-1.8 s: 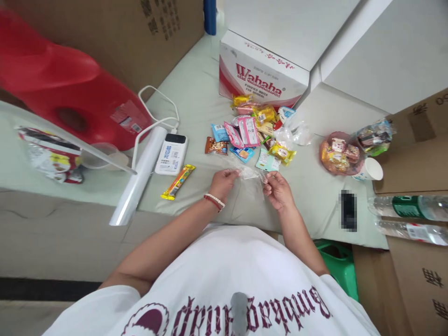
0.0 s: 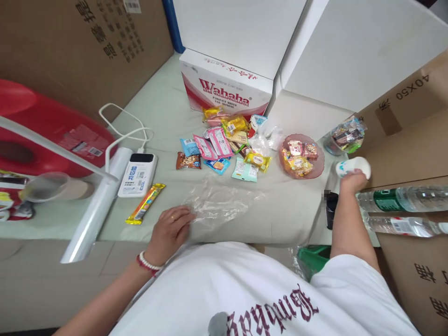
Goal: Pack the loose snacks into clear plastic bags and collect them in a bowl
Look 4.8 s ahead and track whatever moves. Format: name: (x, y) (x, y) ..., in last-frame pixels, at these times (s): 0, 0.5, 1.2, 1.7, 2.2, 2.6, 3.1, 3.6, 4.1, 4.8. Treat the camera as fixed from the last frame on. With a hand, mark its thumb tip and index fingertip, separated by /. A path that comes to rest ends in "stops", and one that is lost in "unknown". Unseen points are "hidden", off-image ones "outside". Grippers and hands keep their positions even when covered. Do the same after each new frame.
clear plastic sheet: (221, 203) (221, 203) (221, 203) (218, 205) (223, 205) (217, 221) stops
yellow cake packet: (258, 160) (258, 160) (258, 160) (258, 160) (258, 160) (258, 160) (257, 161) (223, 210) (236, 206) (220, 217)
left hand: (187, 222)/(196, 219) (176, 224)/(186, 217) (191, 214)/(202, 212) (182, 230)/(193, 228) (204, 229)/(208, 205) (190, 214)/(202, 214) (203, 228)/(201, 201) (203, 228)/(197, 201) (196, 227)/(195, 204) (210, 216)/(222, 208)

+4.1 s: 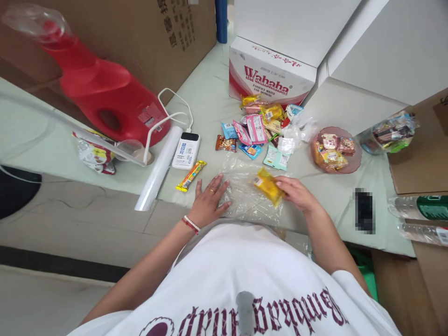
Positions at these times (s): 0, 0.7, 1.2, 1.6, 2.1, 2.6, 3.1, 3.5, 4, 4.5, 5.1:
clear plastic sheet: (253, 194) (253, 194) (253, 194) (253, 194) (253, 194) (252, 198) (259, 187) (258, 179) (265, 179) (264, 190) (268, 190)
yellow cake packet: (269, 187) (251, 196) (254, 196) (254, 196) (254, 196) (254, 196) (254, 196) (255, 195) hidden hidden hidden
mint green snack packet: (277, 159) (273, 156) (295, 146) (258, 187) (254, 184) (258, 184) (258, 184) (265, 183) (260, 188) (257, 204) (261, 199)
left hand: (229, 202)/(229, 182) (243, 193)/(253, 188) (243, 200)/(244, 177) (238, 203)/(254, 193) (220, 222)/(234, 209) (219, 214)/(228, 213) (232, 187)/(231, 191) (228, 176)/(227, 178) (261, 180)/(263, 173) (257, 190)/(256, 195) (253, 199)/(258, 202)
right hand: (274, 183)/(268, 185) (277, 165)/(276, 151) (302, 149)/(301, 139) (260, 185)/(258, 177) (252, 205)/(253, 182) (275, 225)/(269, 221) (271, 207)/(270, 212) (272, 187)/(272, 196) (268, 192)/(273, 199) (270, 193)/(272, 201) (275, 192)/(275, 191)

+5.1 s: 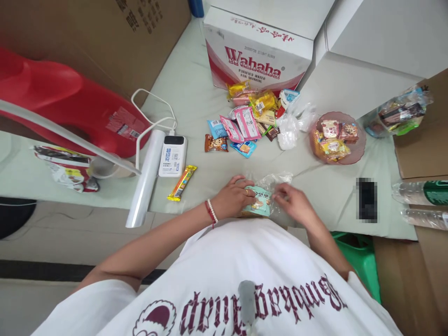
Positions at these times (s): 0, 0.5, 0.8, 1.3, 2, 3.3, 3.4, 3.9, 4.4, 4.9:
clear plastic sheet: (265, 194) (257, 200) (239, 198) (235, 205) (252, 204) (244, 201) (245, 199) (240, 203) (246, 186) (261, 184)
mint green snack packet: (259, 201) (260, 205) (250, 202) (253, 201) (258, 199) (247, 195) (247, 193) (242, 197) (249, 178) (269, 181)
left hand: (251, 202)/(257, 204) (250, 202)/(254, 197) (242, 196)/(232, 164) (218, 210)/(216, 214) (252, 198)/(257, 200) (244, 203)/(246, 205) (249, 203)/(248, 207) (241, 197)/(236, 185) (250, 195)/(250, 192) (222, 195)/(217, 182)
right hand: (273, 192)/(274, 190) (258, 190)/(254, 193) (254, 211)/(245, 208) (258, 210)/(242, 208) (255, 217)/(245, 215) (254, 200)/(251, 201) (253, 200)/(251, 201) (250, 199)/(245, 197) (251, 194)/(250, 180) (270, 188)/(273, 173)

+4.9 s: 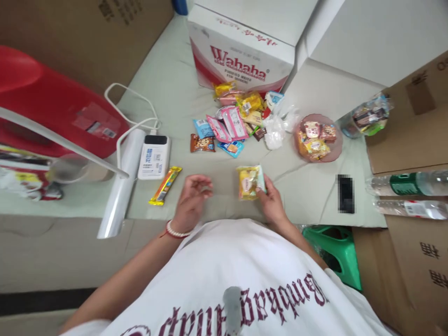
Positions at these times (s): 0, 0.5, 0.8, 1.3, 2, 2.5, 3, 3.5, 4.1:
clear plastic sheet: (251, 182) (312, 134) (311, 134) (313, 130) stops
yellow cake packet: (247, 183) (309, 134) (307, 133) stops
mint green snack packet: (258, 179) (319, 130) stops
clear plastic sheet: hidden hidden hidden hidden (253, 173) (267, 178) (269, 176) (237, 188) (234, 196)
stack of folded plastic sheets: (274, 138) (274, 138) (274, 138) (278, 137) (242, 173) stops
left hand: (211, 195)/(206, 182) (201, 202)/(201, 200) (201, 206)/(202, 204) (198, 204)/(199, 204) (238, 173)/(234, 181) (219, 174)/(218, 165) (243, 208)/(242, 205) (233, 187)/(229, 198) (229, 196)/(226, 197)
right hand: (260, 186)/(263, 172) (315, 133)/(316, 126) (313, 132)/(316, 130) (279, 148)/(276, 147) (259, 176)/(260, 176) (274, 173)/(274, 172) (299, 151)/(299, 151) (244, 192)/(243, 191) (238, 195)/(241, 191)

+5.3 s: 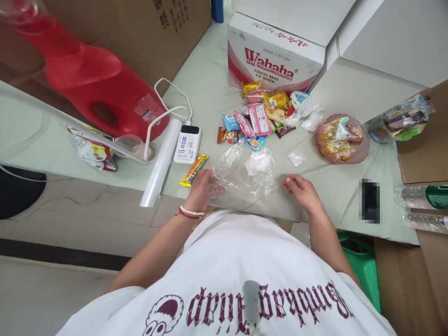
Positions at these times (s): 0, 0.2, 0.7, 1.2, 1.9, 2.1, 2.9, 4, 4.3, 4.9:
clear plastic sheet: (242, 175) (244, 178) (227, 181) (262, 173) (253, 186) (260, 190) (249, 178) (248, 184) stops
stack of folded plastic sheets: (260, 164) (260, 164) (273, 161) (279, 159) stops
pink and white snack packet: (259, 119) (259, 119) (259, 119) (259, 119) (259, 119) (259, 119) (259, 119) (259, 120) (263, 113) (244, 126)
left hand: (215, 167)/(213, 174) (227, 175)/(218, 183) (212, 195)/(225, 180) (251, 193)/(262, 165) (211, 215)/(219, 197) (214, 190)/(219, 189) (226, 154)/(219, 138) (232, 188)/(232, 171) stops
right hand: (284, 182)/(281, 178) (279, 163)/(277, 157) (276, 162)/(278, 152) (279, 166)/(259, 177) (276, 181)/(280, 170) (279, 184)/(281, 174) (281, 180)/(284, 174) (270, 129)/(272, 129) (263, 117)/(262, 119) (235, 122)/(245, 122)

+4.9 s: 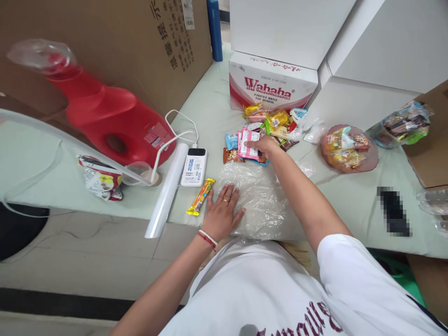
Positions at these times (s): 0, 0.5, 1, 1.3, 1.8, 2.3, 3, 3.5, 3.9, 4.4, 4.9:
clear plastic sheet: (255, 201) (255, 201) (255, 201) (255, 201) (255, 201) (256, 201) (255, 188) (253, 187) (248, 186) (255, 190) (257, 193)
pink and white snack packet: (249, 144) (261, 189) (255, 195) (254, 197) (255, 203) (255, 202) (255, 202) (246, 198) (253, 201) (259, 198) (246, 199)
pink and white snack packet: (244, 147) (254, 191) (253, 193) (252, 195) (252, 193) (256, 190) (256, 190) (247, 187) (250, 190) (259, 187) (251, 188)
long yellow candy bar: (201, 197) (201, 197) (201, 197) (201, 197) (201, 197) (201, 197) (201, 197) (188, 200) stops
left hand: (243, 208)/(241, 190) (243, 208)/(236, 185) (239, 205)/(238, 187) (240, 205)/(238, 186) (235, 207)/(235, 186) (229, 237)/(237, 235) (229, 191)/(224, 197) (215, 187)/(212, 184) (244, 203)/(254, 191) (246, 199)/(253, 192) (234, 199)/(244, 197)
right hand: (240, 140)/(249, 140) (268, 196)/(269, 188) (264, 200)/(260, 190) (264, 200)/(254, 189) (256, 195)/(246, 192) (283, 234)/(277, 225) (282, 189)/(280, 190) (251, 199)/(243, 194) (256, 191)/(248, 191) (255, 169)/(254, 170) (257, 203)/(242, 194)

